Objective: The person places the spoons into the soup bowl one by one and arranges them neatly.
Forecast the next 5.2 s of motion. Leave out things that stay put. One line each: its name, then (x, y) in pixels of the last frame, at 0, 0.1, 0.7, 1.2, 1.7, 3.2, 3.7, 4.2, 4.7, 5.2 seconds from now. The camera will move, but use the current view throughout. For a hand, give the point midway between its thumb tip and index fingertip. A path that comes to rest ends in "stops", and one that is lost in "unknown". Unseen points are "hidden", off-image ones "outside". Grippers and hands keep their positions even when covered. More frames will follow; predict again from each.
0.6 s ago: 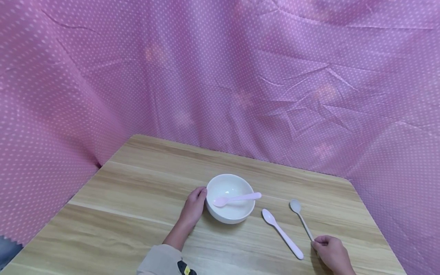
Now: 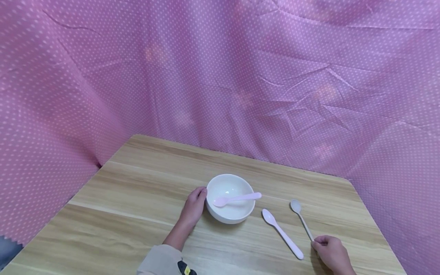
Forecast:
right hand: (309, 242) (309, 242) (308, 242) (308, 243) (309, 244) (310, 244) (310, 243) (312, 241) (315, 236) (318, 232)

